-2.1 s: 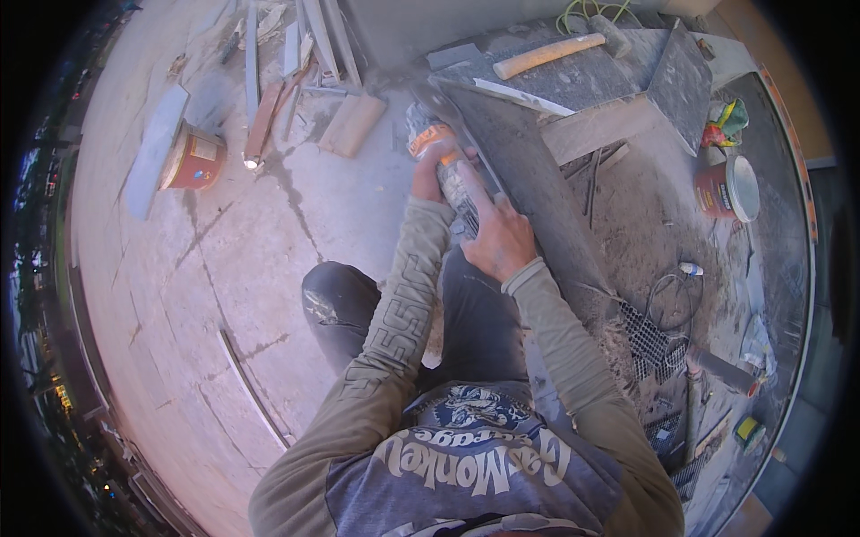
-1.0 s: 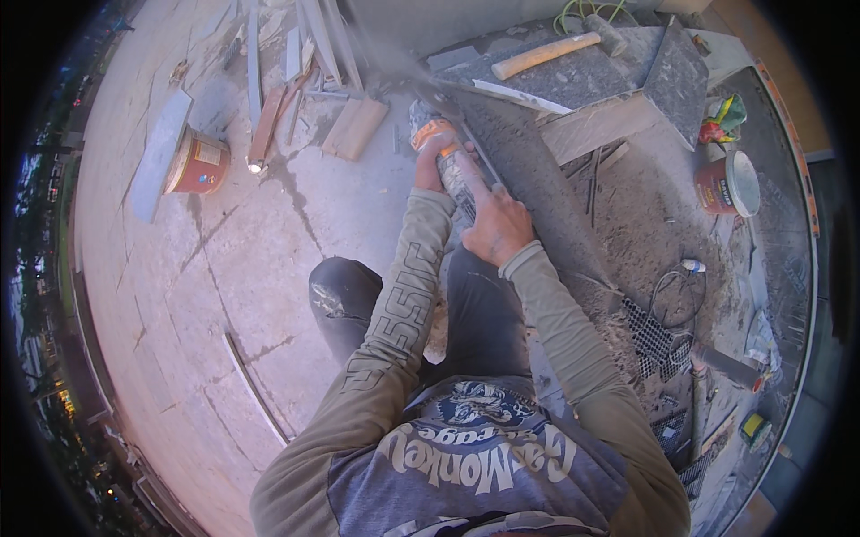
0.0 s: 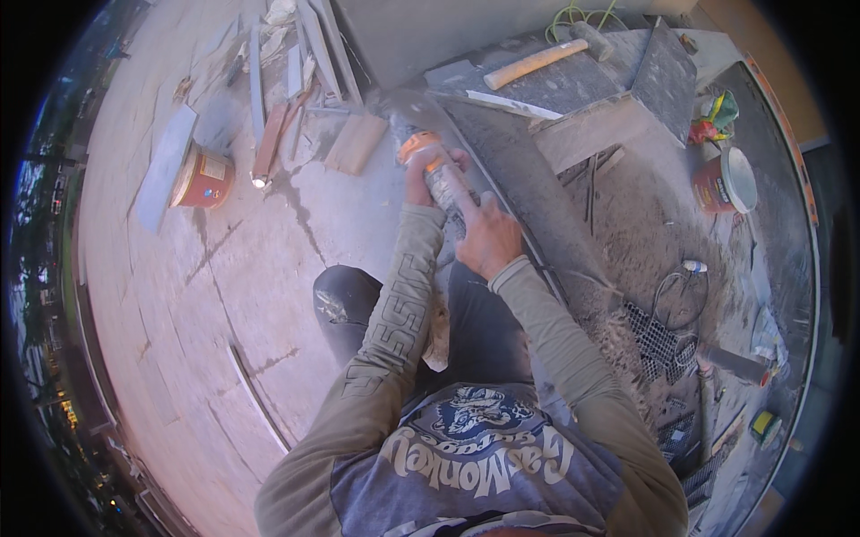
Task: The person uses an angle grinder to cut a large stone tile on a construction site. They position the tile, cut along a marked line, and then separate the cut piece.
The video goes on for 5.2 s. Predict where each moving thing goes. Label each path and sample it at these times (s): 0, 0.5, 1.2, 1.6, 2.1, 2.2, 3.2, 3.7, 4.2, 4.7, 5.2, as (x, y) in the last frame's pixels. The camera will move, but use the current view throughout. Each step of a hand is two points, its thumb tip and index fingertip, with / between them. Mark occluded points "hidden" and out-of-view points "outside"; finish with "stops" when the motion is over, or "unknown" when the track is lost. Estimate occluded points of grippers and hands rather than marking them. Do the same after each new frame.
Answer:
orange and grey angle grinder: (433, 165) (428, 164) (435, 160) (425, 158) (435, 164) (438, 170) (455, 196) (462, 203) (474, 223) (484, 239) (478, 228)
left hand: (427, 150)/(444, 150) (425, 146)/(444, 149) (436, 142)/(447, 142) (423, 141)/(439, 138) (437, 148)/(447, 148) (441, 154)/(451, 152) (459, 184)/(470, 179) (463, 188)/(473, 183) (477, 211)/(487, 205) (485, 228)/(496, 222) (478, 212)/(490, 208)
right hand: (470, 235)/(452, 173) (463, 232)/(452, 169) (466, 225)/(457, 161) (461, 231)/(451, 166) (459, 234)/(458, 170) (462, 240)/(463, 176) (482, 271)/(483, 206) (488, 277)/(488, 213) (497, 301)/(502, 236) (504, 317)/(512, 255) (502, 301)/(500, 240)

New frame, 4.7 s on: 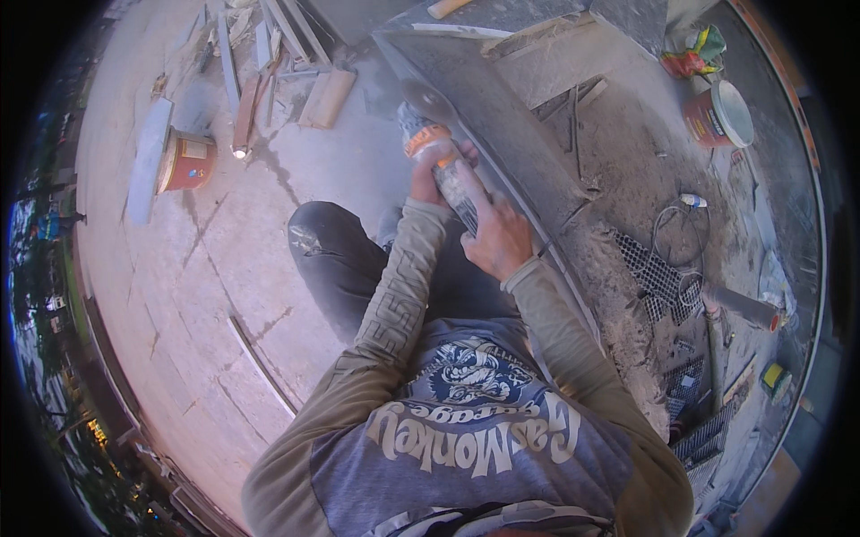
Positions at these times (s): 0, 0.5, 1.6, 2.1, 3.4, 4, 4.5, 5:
orange and grey angle grinder: (439, 156) (432, 146) (388, 105) (396, 99) (438, 152) (453, 172) (465, 188) (475, 205)
left hand: (440, 146)/(454, 141) (431, 131)/(446, 128) (389, 91)/(406, 89) (398, 84)/(413, 83) (440, 135)/(455, 133) (457, 156)/(469, 152) (469, 172)/(479, 165) (481, 188)/(485, 179)
right hand: (470, 234)/(466, 165) (466, 218)/(453, 152) (425, 169)/(408, 105) (430, 161)/(414, 101) (470, 222)/(464, 157) (485, 245)/(480, 181) (496, 262)/(492, 200) (508, 279)/(504, 217)

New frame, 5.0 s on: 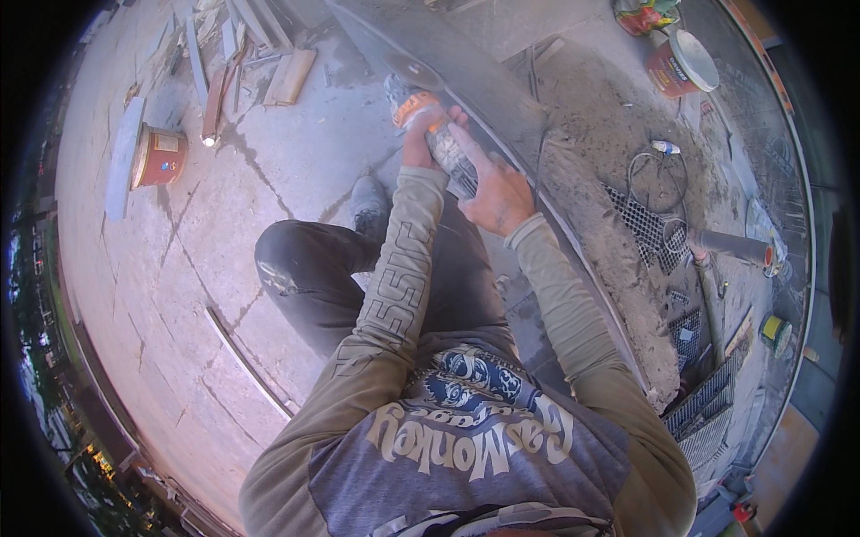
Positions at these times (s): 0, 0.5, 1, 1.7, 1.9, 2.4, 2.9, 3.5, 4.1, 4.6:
orange and grey angle grinder: (430, 126) (454, 149) (451, 148) (475, 176) (478, 177) (491, 190) (508, 211) (504, 208) (518, 228) (525, 236)
left hand: (435, 112)/(440, 108) (459, 134)/(462, 128) (455, 133)/(462, 129) (478, 158)/(486, 153) (482, 160)/(486, 155) (496, 175)/(500, 169) (515, 199)/(518, 191) (506, 192)/(513, 186) (524, 213)/(527, 205) (533, 223)/(535, 214)
right hand: (472, 196)/(458, 128) (493, 222)/(484, 152) (492, 223)/(483, 156) (513, 251)/(508, 183) (514, 252)/(509, 185) (525, 267)/(523, 203) (539, 289)/(540, 227) (532, 286)/(535, 224) (537, 306)/(548, 245) (547, 313)/(556, 251)

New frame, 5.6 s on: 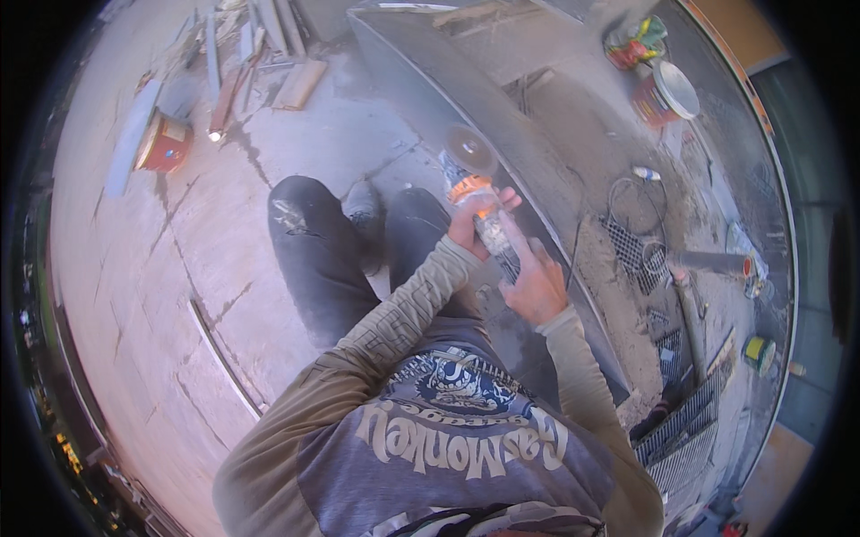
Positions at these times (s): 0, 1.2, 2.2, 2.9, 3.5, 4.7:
orange and grey angle grinder: (480, 205) (439, 151) (387, 43) outside hidden (671, 22)
left hand: (487, 200)/(496, 191) (444, 144)/(454, 138) (399, 44)/(417, 58) outside (158, 124)/(175, 123) outside
right hand: (510, 281)/(510, 217) (468, 224)/(467, 155) (431, 110)/(439, 26) outside unknown

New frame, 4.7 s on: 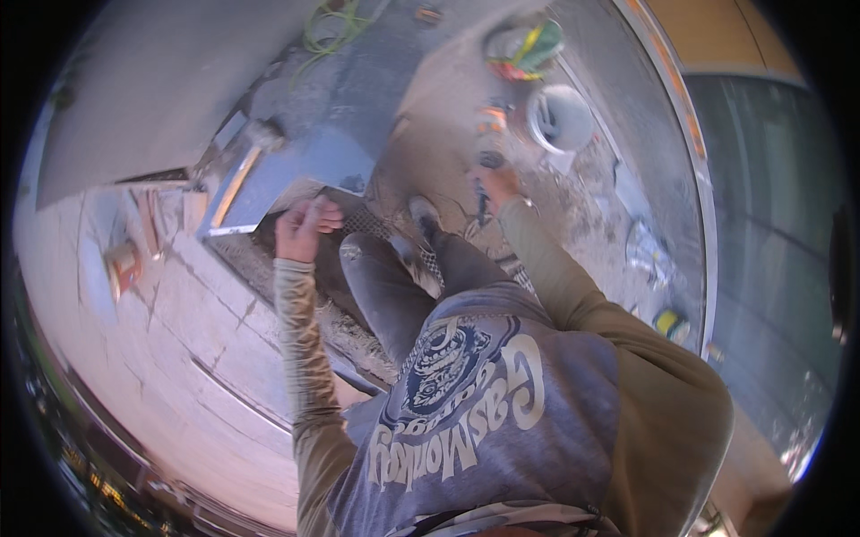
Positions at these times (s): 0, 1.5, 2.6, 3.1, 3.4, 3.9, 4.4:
orange and grey angle grinder: (492, 138) (511, 112) (504, 126) (503, 122) (498, 121) (478, 103) (476, 110)
blue and white power plug with cord: (513, 204) (513, 204) (511, 207) (535, 200) (515, 197) (504, 153) hidden
left hand: (319, 201)/(331, 206) (502, 127)/(497, 131) (483, 133)/(480, 139) (485, 132)/(482, 137) (483, 135)/(483, 139) (477, 120)/(473, 123) (450, 155)/(440, 155)
right hand: (471, 172)/(475, 171) (519, 188)/(513, 191) (497, 202)/(495, 208) (534, 202)/(531, 204) (510, 196)/(513, 202) (464, 127)/(474, 120) (470, 135)/(484, 123)

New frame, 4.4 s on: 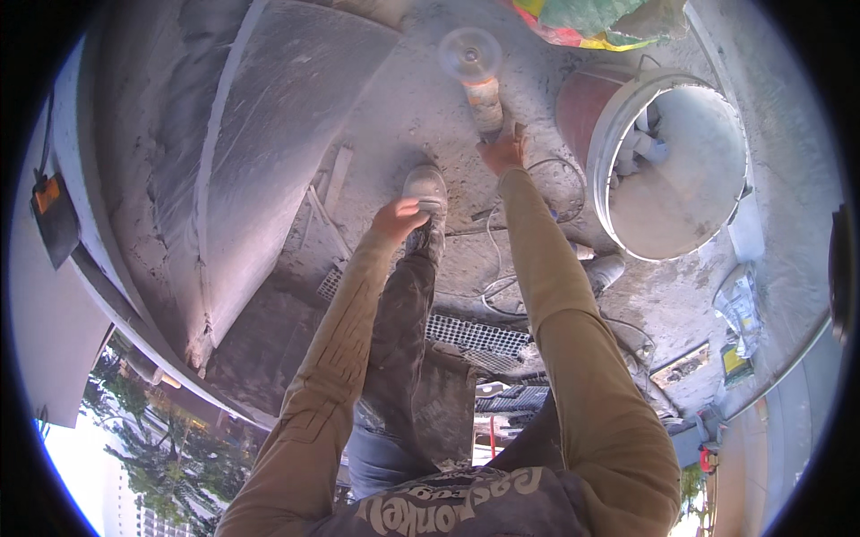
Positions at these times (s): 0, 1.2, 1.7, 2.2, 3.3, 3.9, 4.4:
orange and grey angle grinder: (482, 97) (179, 312) hidden hidden hidden hidden hidden
dark grey stone tile with angled end: hidden (124, 400) (228, 494) (279, 505) (236, 425) (237, 413) (240, 406)
left hand: (427, 216)/(417, 202) (223, 363)/(235, 350) (311, 428)/(326, 407) (360, 475)/(362, 462) (309, 447)/(317, 432) (318, 435)/(336, 428) (323, 432)/(342, 427)
right hand: (478, 144)/(509, 111) (162, 318)/(188, 311) (220, 476)/(222, 456) (264, 470)/(265, 459) (226, 405)/(232, 395) (212, 393)/(230, 381) (213, 389)/(232, 383)

